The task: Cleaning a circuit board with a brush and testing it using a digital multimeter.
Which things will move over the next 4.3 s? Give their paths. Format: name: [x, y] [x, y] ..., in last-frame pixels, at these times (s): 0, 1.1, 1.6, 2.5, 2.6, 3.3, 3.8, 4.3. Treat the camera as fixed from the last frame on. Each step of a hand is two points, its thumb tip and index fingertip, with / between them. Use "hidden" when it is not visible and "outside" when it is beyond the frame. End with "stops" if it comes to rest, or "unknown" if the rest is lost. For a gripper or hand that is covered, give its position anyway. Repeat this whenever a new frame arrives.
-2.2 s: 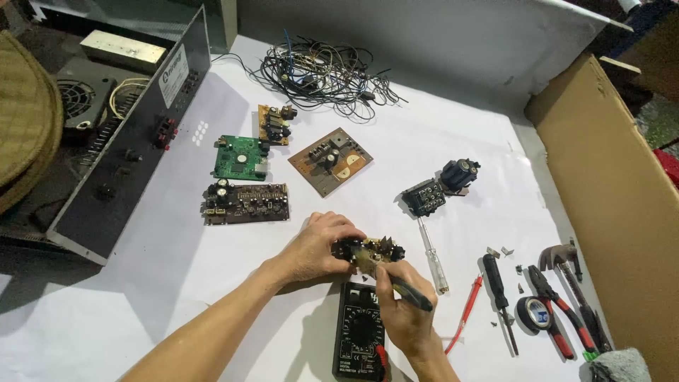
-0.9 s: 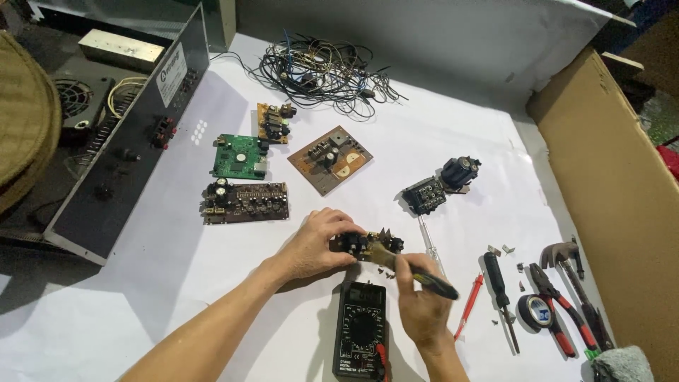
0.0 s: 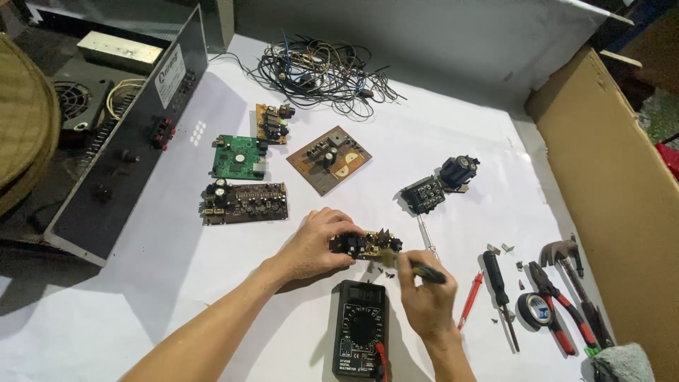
paintbrush with black and yellow handle: [413, 266] [442, 270] [428, 275] [446, 271] [452, 268] [456, 268] [420, 266] [467, 272]
left hand: [354, 262]/[365, 236] [356, 264]/[363, 235] [352, 261]/[366, 236] [351, 261]/[366, 236] [352, 262]/[366, 236] [353, 263]/[366, 237] [350, 262]/[366, 236] [360, 243]/[362, 226]
right hand: [399, 259]/[397, 262] [435, 260]/[434, 280] [410, 273]/[407, 275] [437, 258]/[433, 274] [444, 254]/[438, 271] [447, 256]/[441, 261] [405, 258]/[403, 264] [458, 256]/[452, 261]

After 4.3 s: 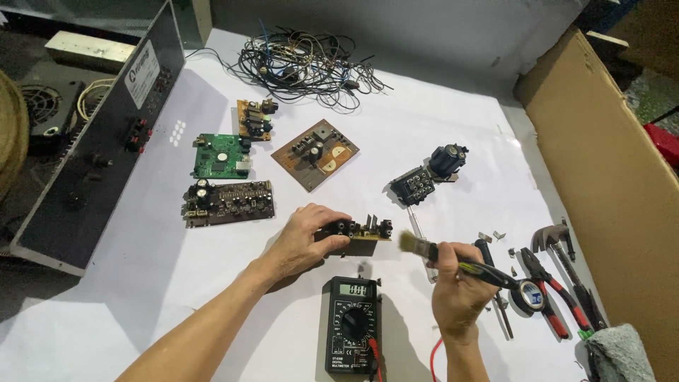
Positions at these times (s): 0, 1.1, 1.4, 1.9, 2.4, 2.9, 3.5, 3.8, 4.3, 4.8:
paintbrush with black and yellow handle: [456, 262] [430, 249] [430, 249] [433, 264] [447, 254] [429, 258] [435, 253] [403, 260] [420, 262] [440, 253]
left hand: [348, 238]/[351, 220] [346, 237]/[350, 220] [347, 238]/[351, 220] [348, 238]/[351, 221] [348, 238]/[351, 220] [348, 239]/[352, 220] [347, 239]/[351, 221] [347, 242]/[352, 224] [348, 243]/[351, 224] [350, 261]/[355, 225]
right hand: [446, 246]/[442, 252] [419, 243]/[417, 239] [416, 243]/[417, 238] [420, 253]/[416, 261] [436, 241]/[430, 243] [417, 250]/[413, 250] [422, 245]/[421, 243] [394, 259]/[388, 248] [412, 257]/[405, 257] [437, 245]/[427, 247]

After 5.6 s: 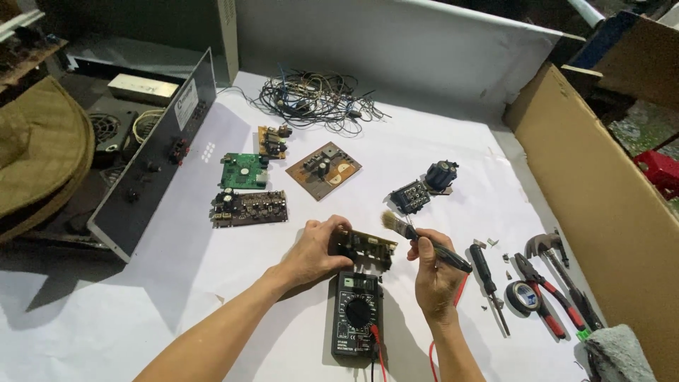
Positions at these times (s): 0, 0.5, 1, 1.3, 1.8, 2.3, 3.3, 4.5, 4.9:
paintbrush with black and yellow handle: [425, 241] [423, 246] [403, 255] [373, 260] [378, 261] [391, 258] [373, 261] [385, 256] [396, 253]
right hand: [426, 241]/[418, 234] [420, 239]/[418, 242] [395, 250]/[392, 249] [365, 262]/[363, 254] [372, 262]/[367, 257] [384, 254]/[382, 250] [363, 265]/[362, 256] [379, 258]/[374, 250] [387, 256]/[384, 244]

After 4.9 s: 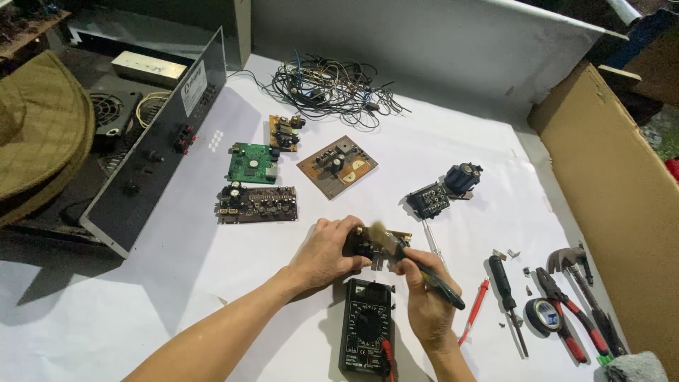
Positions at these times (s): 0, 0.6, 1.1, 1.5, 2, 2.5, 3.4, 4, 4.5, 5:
paintbrush with black and yellow handle: [416, 265] [417, 272] [428, 264] [439, 258] [452, 262] [449, 260] [457, 259] [429, 261] [434, 264] [418, 265]
right hand: [405, 267]/[402, 254] [405, 263]/[400, 269] [421, 260]/[415, 251] [432, 252]/[428, 247] [448, 255]/[441, 254] [447, 249]/[440, 256] [454, 248]/[448, 255] [422, 254]/[417, 258] [427, 256]/[419, 260] [407, 259]/[401, 262]

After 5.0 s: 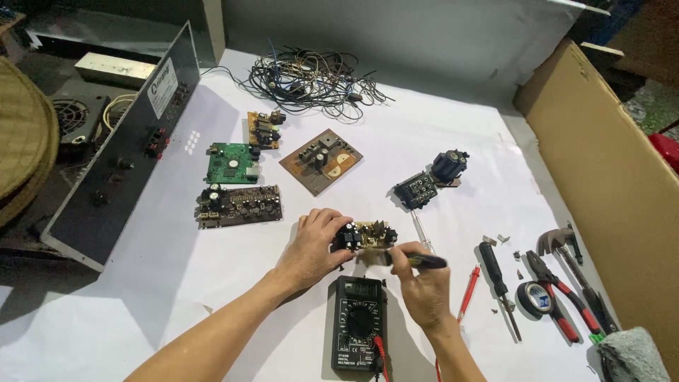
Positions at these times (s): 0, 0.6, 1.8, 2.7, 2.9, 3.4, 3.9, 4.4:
paintbrush with black and yellow handle: [406, 258] [422, 253] [456, 247] [401, 255] [411, 258] [393, 265] [403, 261] [422, 257]
right hand: [395, 252]/[389, 256] [417, 244]/[408, 249] [457, 233]/[443, 247] [392, 254]/[387, 250] [406, 250]/[400, 253] [385, 264]/[377, 258] [394, 252]/[389, 260] [419, 246]/[411, 255]

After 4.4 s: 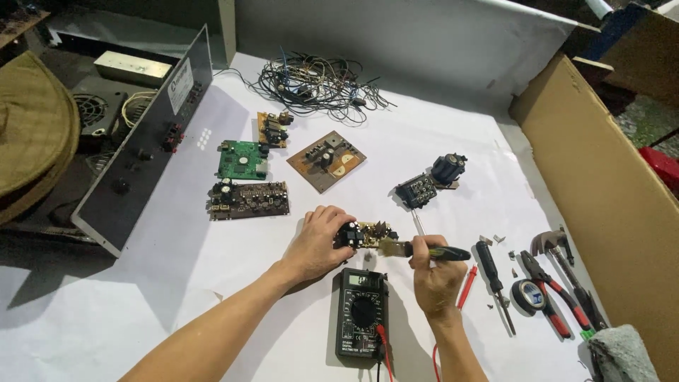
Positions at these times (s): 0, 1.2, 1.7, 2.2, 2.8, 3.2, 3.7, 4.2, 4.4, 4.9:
paintbrush with black and yellow handle: [423, 250] [452, 242] [448, 250] [438, 246] [435, 256] [420, 256] [455, 258] [429, 254] [411, 254] [402, 254]
left hand: [350, 248]/[354, 221] [352, 247]/[353, 222] [353, 250]/[354, 222] [352, 249]/[355, 222] [352, 250]/[356, 221] [353, 250]/[355, 221] [358, 230]/[356, 220] [355, 226]/[347, 214] [349, 230]/[350, 198] [347, 229]/[355, 204]
right hand: [421, 239]/[413, 248] [455, 227]/[436, 241] [448, 236]/[434, 251] [434, 236]/[425, 243] [427, 245]/[422, 261] [411, 250]/[408, 259] [456, 245]/[441, 252] [425, 249]/[418, 246] [402, 256]/[402, 248] [396, 257]/[394, 248]

